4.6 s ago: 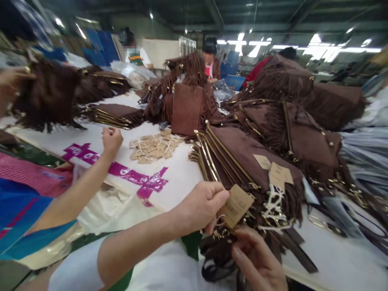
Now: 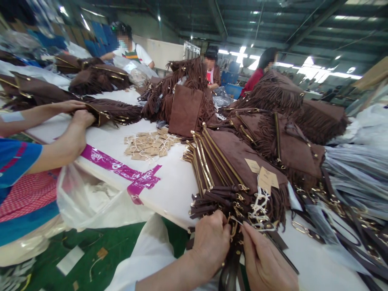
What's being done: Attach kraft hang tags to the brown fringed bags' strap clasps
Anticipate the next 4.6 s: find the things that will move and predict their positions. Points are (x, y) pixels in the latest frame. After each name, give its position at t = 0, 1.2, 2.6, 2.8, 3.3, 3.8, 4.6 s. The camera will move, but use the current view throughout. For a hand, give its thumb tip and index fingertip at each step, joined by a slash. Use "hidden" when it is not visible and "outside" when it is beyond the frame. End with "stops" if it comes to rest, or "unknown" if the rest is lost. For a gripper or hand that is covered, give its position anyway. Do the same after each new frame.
brown bag strap with gold clasp: (233, 252) (230, 251) (233, 246) (234, 246) (236, 245) (235, 246) (235, 242)
left hand: (224, 224)/(227, 227) (222, 216)/(226, 219) (223, 224)/(226, 226) (223, 225)/(227, 227) (229, 233)/(232, 233) (232, 232)/(229, 229) (227, 226)/(231, 225)
right hand: (243, 232)/(244, 222) (238, 225)/(237, 219) stops

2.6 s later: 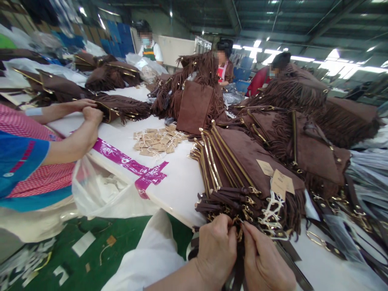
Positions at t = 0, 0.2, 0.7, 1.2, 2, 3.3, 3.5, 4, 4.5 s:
brown bag strap with gold clasp: (239, 252) (241, 252) (243, 252) (241, 252) (241, 247) (246, 251) (247, 252) (249, 253) hidden
left hand: (229, 227)/(232, 230) (229, 228)/(234, 231) (235, 237)/(238, 238) (238, 237)/(236, 233) (233, 230)/(238, 230) (242, 227)/(249, 223) (241, 226)/(249, 223) (235, 222)/(243, 225) (210, 215)/(217, 218)

